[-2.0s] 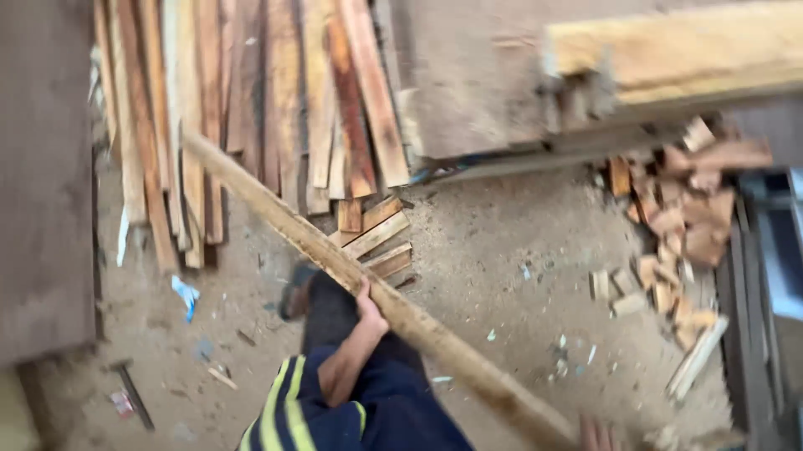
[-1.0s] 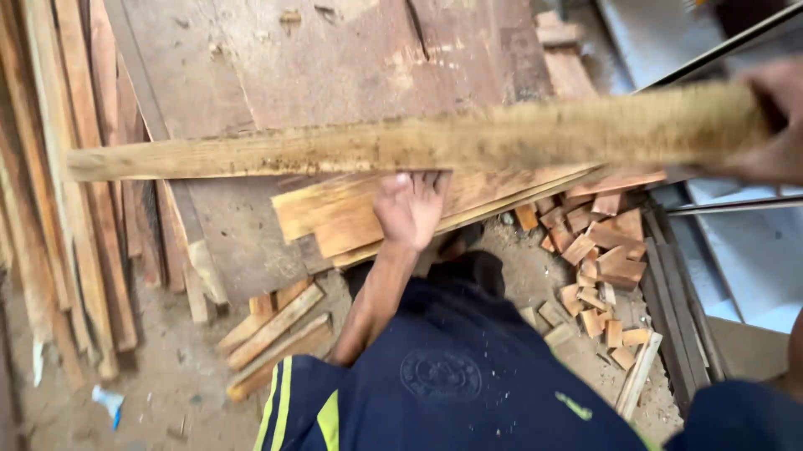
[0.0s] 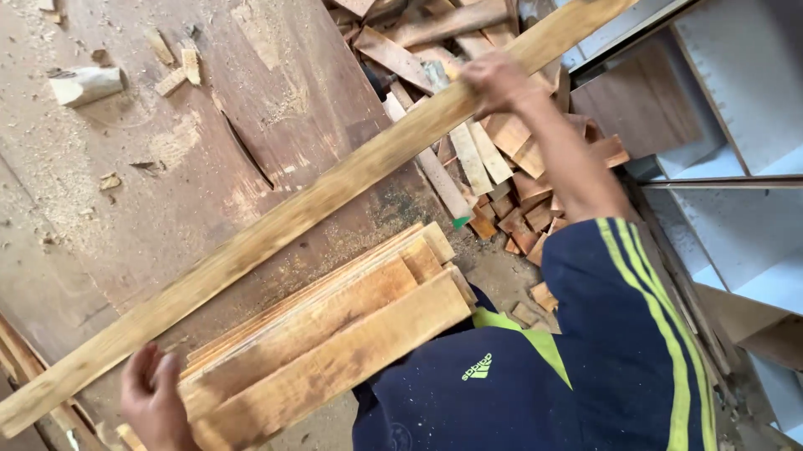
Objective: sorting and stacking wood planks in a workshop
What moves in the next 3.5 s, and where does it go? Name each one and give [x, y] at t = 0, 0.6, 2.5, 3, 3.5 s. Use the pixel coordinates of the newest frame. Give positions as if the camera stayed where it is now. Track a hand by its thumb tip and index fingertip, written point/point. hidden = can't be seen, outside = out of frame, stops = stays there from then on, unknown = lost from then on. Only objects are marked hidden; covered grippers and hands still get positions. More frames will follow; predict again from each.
long yellowish-brown wood plank: [320, 200] [393, 156] [492, 69] [523, 25] [486, 63]
left hand: [174, 355]/[145, 344] [246, 282]/[209, 259] [432, 136]/[380, 116] unknown
right hand: [470, 123]/[459, 85] [570, 59]/[567, 22] outside outside outside

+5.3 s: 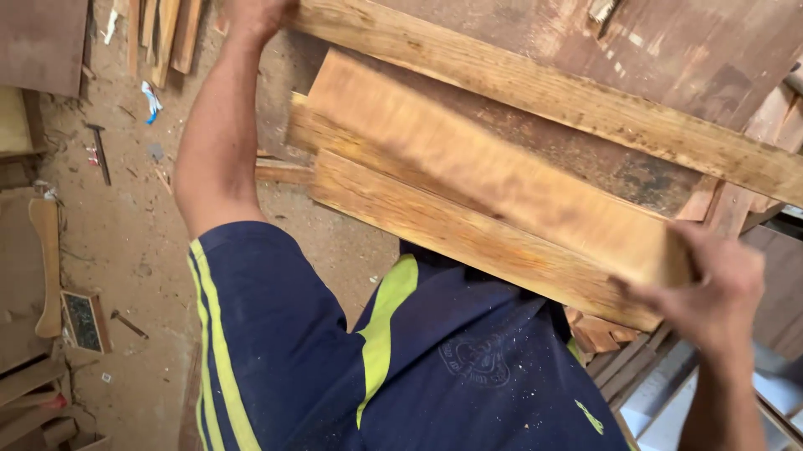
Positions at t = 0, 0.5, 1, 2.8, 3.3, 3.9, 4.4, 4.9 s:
long yellowish-brown wood plank: [558, 95] [640, 132] [652, 141] hidden hidden [680, 120] [798, 187] [761, 174]
short orange plank with dark spots: [496, 173] [440, 55] [448, 67] hidden hidden [488, 26] [466, 36] [449, 139]
left hand: outside outside [308, 9]/outside unknown
right hand: [617, 280]/[665, 228] [532, 134]/[564, 73] [543, 135]/[573, 85] unknown

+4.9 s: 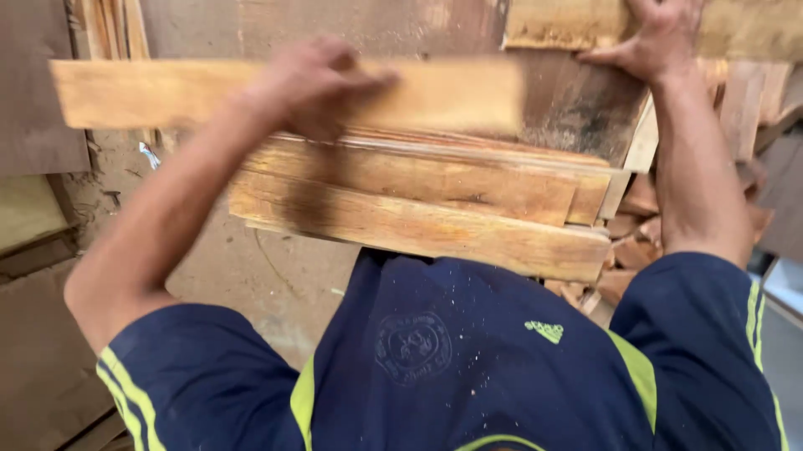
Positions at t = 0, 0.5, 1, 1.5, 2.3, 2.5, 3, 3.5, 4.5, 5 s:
long yellowish-brown wood plank: [703, 28] [704, 22] [602, 75] [536, 73] [528, 86] [525, 80] [569, 81] [556, 78] [565, 51] [561, 44]
short orange plank with dark spots: [289, 95] [385, 179] [387, 180] [380, 176] [343, 64] [346, 62] [355, 74] [349, 79] [320, 32] [318, 18]
left hand: [338, 132]/[394, 79] [423, 195]/[396, 157] [442, 66]/[443, 77] [275, 66]/[272, 73] [191, 31]/[194, 43] [205, 42]/[199, 40] [192, 59]/[185, 53] [222, 51]/[181, 23] [421, 65]/outside unknown
right hand: [582, 56]/[621, 2] [579, 46]/outside [498, 114]/[505, 50] [507, 243]/[491, 146] [434, 114]/[426, 39] [442, 101]/[433, 29] [459, 117]/[459, 36] [565, 117]/[579, 57] [583, 91]/[612, 31] [604, 79]/[630, 36]

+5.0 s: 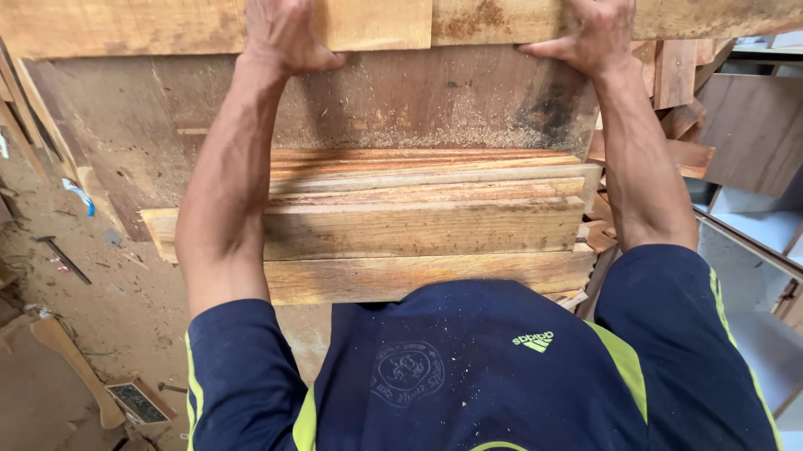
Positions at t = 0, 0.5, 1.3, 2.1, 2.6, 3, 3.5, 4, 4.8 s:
long yellowish-brown wood plank: [489, 19] [491, 7] [670, 13] [553, 65] [478, 116] [311, 78] [145, 66] [443, 94] [444, 88]
short orange plank with dark spots: [209, 23] [205, 7] [200, 13] [278, 256] [342, 258] [295, 242] [283, 124] [268, 86] [250, 106]
right hand: [539, 53]/[560, 3] [539, 42]/outside [533, 40]/outside [533, 110]/[539, 38] [467, 145]/[439, 86] [423, 269]/[379, 169] [424, 191]/[427, 117] [382, 129]/[380, 65] [464, 100]/[455, 57]

